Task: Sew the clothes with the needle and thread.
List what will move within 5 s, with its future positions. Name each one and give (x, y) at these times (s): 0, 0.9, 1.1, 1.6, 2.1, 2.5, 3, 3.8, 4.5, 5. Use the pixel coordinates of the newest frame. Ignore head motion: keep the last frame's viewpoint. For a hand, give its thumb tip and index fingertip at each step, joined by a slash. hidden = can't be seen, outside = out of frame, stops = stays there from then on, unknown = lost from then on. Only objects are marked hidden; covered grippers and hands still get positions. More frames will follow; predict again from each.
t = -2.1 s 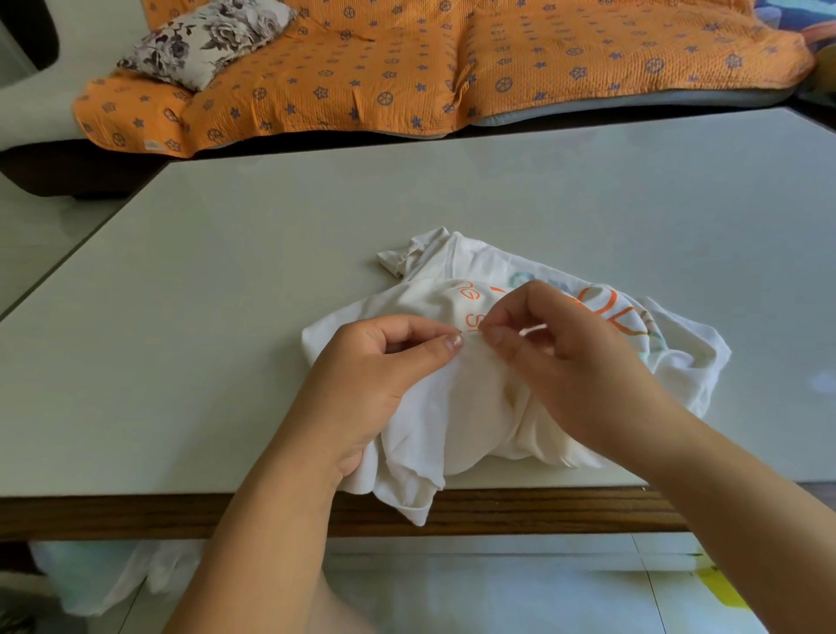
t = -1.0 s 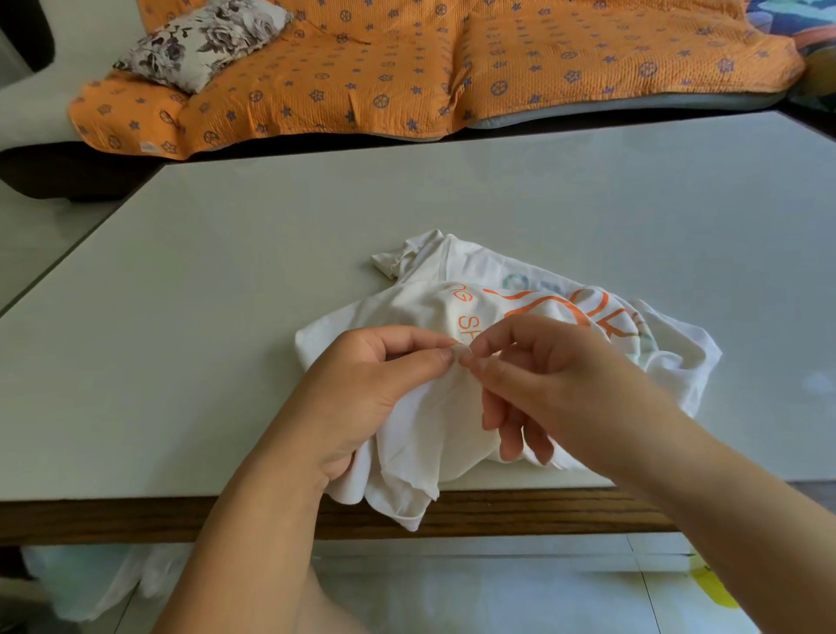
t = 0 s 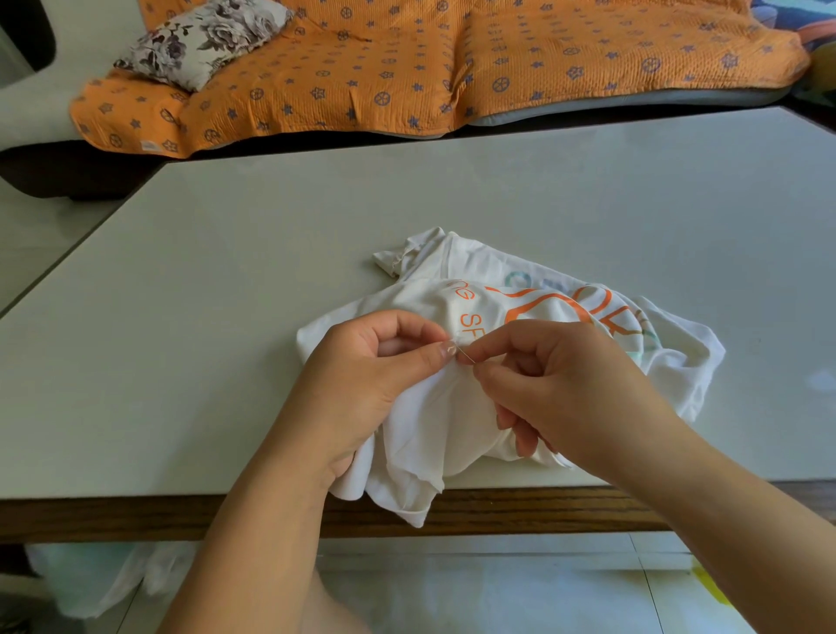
sewing needle with white thread: (464, 356) (476, 333) (486, 330) (564, 251) (529, 276) (489, 343) (488, 364) (474, 363) (479, 354) (551, 268)
left hand: (460, 353)/(453, 344) (474, 357)/(491, 351) (480, 351)/(491, 348) (487, 359)/(498, 349) (486, 368)/(492, 361) (467, 364)/(475, 358) (461, 354)/(467, 352) (467, 364)/(474, 357) (476, 356)/(473, 358) (475, 350)/(481, 347)
right hand: (487, 367)/(464, 367) (472, 337)/(469, 343) (491, 319)/(489, 335) (550, 259)/(550, 255) (531, 281)/(524, 285) (505, 348)/(474, 347) (503, 362)/(484, 374) (487, 367)/(473, 376) (481, 353)/(465, 350) (533, 274)/(522, 287)

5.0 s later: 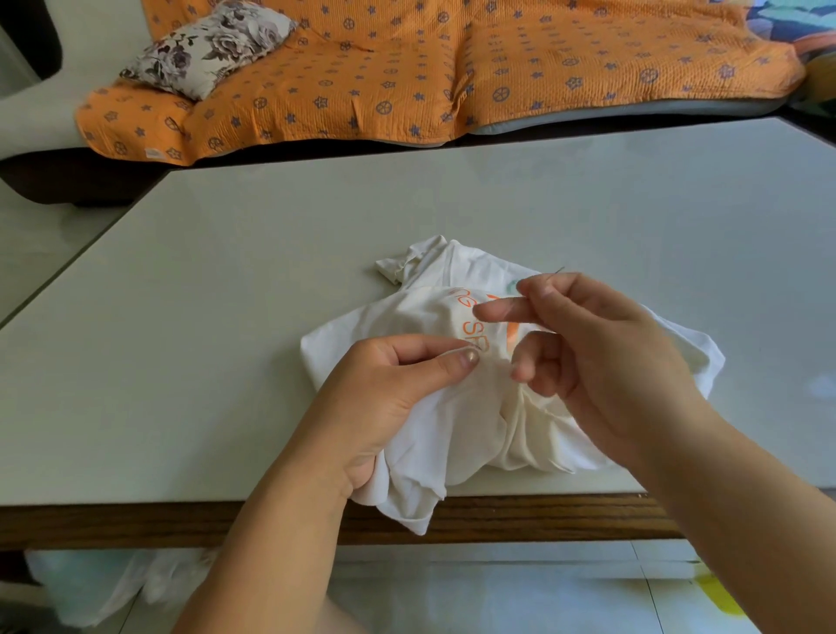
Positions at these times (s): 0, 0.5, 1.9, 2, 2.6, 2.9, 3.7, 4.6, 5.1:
sewing needle with white thread: (553, 277) (657, 232) (471, 349) (471, 351) (469, 355) (476, 352) (539, 301) (522, 301) (492, 363)
left hand: (478, 358)/(483, 355) (464, 352)/(472, 353) (458, 349)/(466, 342) (457, 349)/(465, 342) (456, 348)/(463, 342) (467, 352)/(471, 347) (487, 360)/(497, 355) (482, 366)/(491, 359) (481, 366)/(481, 362)
right hand: (534, 283)/(524, 296) (634, 251)/(626, 239) (493, 364)/(467, 368) (492, 366)/(465, 366) (494, 367)/(462, 362) (483, 352)/(477, 366) (541, 294)/(536, 308) (533, 298)/(532, 308) (512, 359)/(488, 367)

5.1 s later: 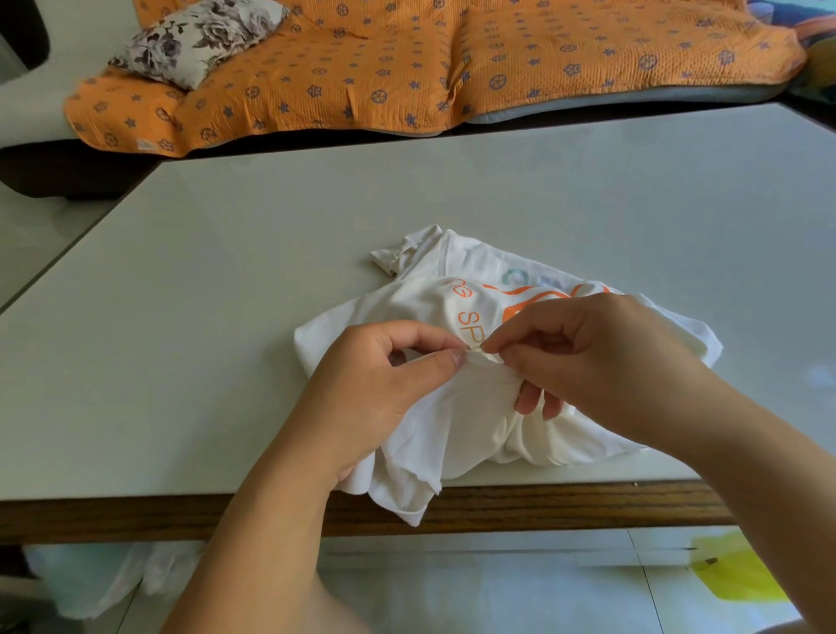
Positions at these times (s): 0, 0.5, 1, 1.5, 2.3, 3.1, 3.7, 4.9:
sewing needle with white thread: (487, 353) (484, 358) (475, 355) (477, 349) (542, 269) (672, 228) (460, 348) (461, 348)
left hand: (476, 356)/(476, 351) (473, 355)/(472, 350) (470, 362)/(472, 358) (480, 365)/(474, 362) (468, 347)/(471, 342) (442, 334)/(447, 336) (447, 343)/(464, 340) (451, 340)/(454, 338)
right hand: (507, 348)/(483, 357) (498, 347)/(481, 363) (486, 352)/(475, 363) (493, 360)/(459, 349) (527, 279)/(518, 277) (650, 244)/(639, 233) (469, 352)/(458, 362) (482, 360)/(460, 362)

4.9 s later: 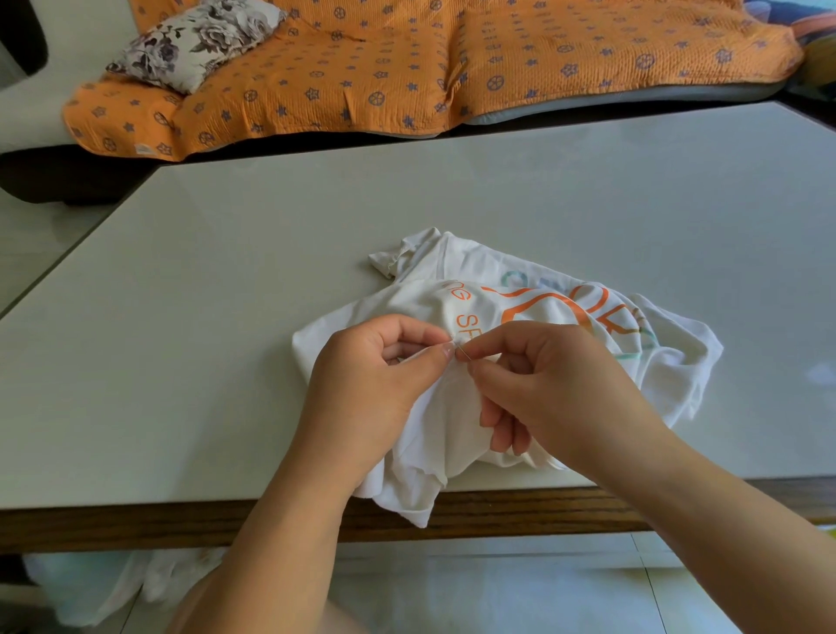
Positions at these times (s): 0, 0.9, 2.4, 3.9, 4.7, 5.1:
sewing needle with white thread: (460, 352) (481, 333) (486, 333) (477, 371) (460, 354) (478, 322)
left hand: (450, 344)/(452, 342) (472, 354)/(489, 350) (465, 362)/(473, 357) (466, 366)/(470, 362) (468, 363)/(472, 358) (469, 357)/(478, 350)
right hand: (481, 364)/(459, 366) (491, 315)/(491, 327) (501, 335)/(474, 334) (486, 368)/(469, 373) (468, 360)/(457, 352) (486, 311)/(484, 323)

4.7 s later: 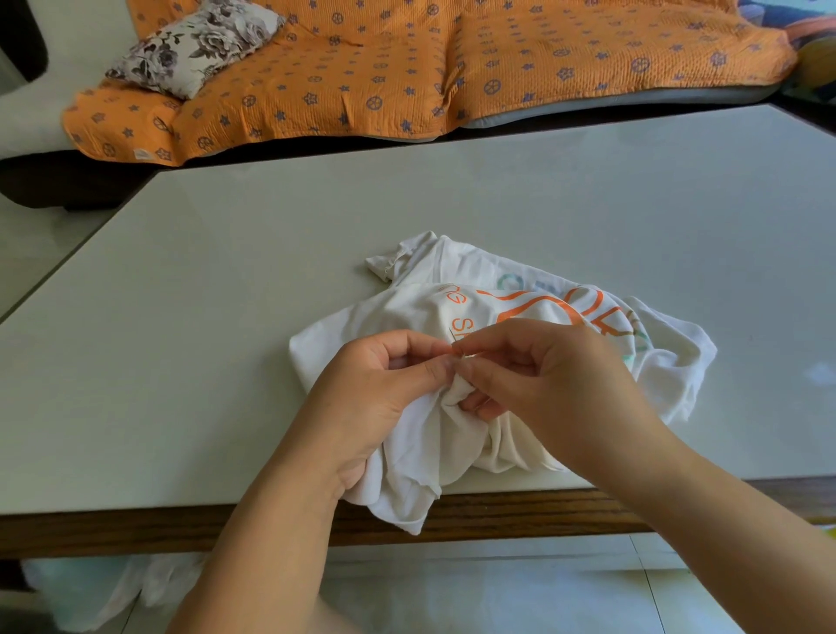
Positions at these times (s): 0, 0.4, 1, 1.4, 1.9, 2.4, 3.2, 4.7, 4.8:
sewing needle with white thread: (455, 357) (472, 324) (603, 238) (602, 243) (463, 336) (448, 351) (454, 352) (657, 210) (660, 208)
left hand: (463, 365)/(466, 360) (463, 360)/(472, 352) (445, 352)/(450, 348) (448, 354)/(453, 353) (438, 348)/(446, 344) (434, 345)/(442, 343) (451, 353)/(454, 352) (466, 369)/(472, 363) (467, 370)/(473, 364)
right hand: (463, 362)/(452, 355) (480, 314)/(478, 326) (594, 248)/(598, 254) (584, 250)/(580, 253) (479, 327)/(476, 332) (465, 360)/(445, 356) (464, 350)/(459, 363) (642, 217)/(654, 212) (625, 225)/(628, 221)

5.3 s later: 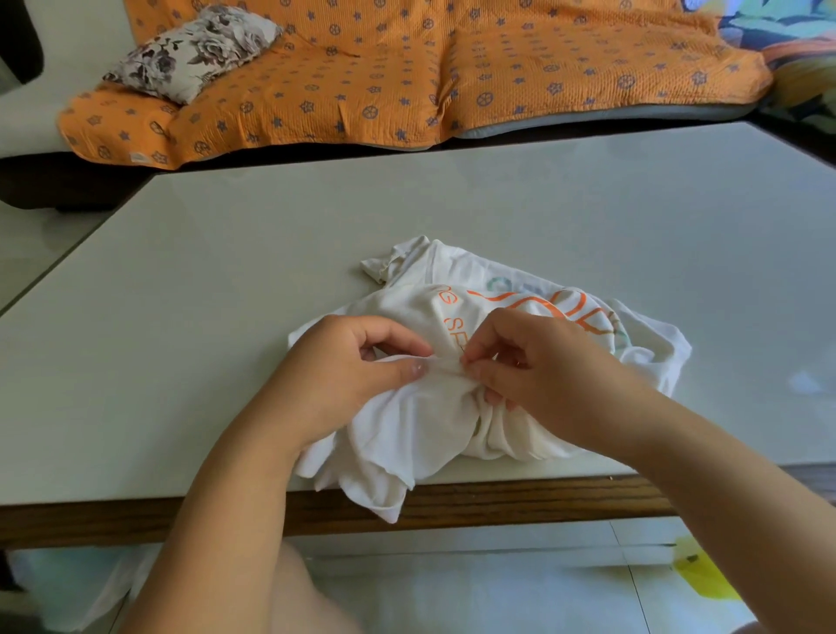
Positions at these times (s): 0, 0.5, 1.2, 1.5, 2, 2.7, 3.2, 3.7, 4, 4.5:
white printed T-shirt: (478, 365) (491, 352) (481, 363) (481, 363) (480, 356) (479, 354) (480, 356) stops
sewing needle with white thread: (461, 365) (486, 289) (481, 323) (471, 368) (418, 338) (428, 331) (468, 321) (468, 321) (514, 300) (612, 268)
left hand: (434, 369)/(438, 345) (423, 248)/(435, 261) (453, 344)/(504, 402) (391, 322)/(407, 324) (401, 340)/(424, 358) (401, 354)/(407, 366) (410, 361)/(405, 363) (422, 366)/(422, 371) (410, 369)/(412, 376) (414, 359)/(412, 371)
right hand: (472, 365)/(467, 368) (507, 290)/(503, 301) (486, 326)/(488, 329) (466, 384)/(470, 389) (433, 340)/(409, 334) (436, 335)/(430, 334) (463, 316)/(456, 322) (463, 322)/(462, 325) (507, 299)/(507, 303) (588, 278)/(590, 272)

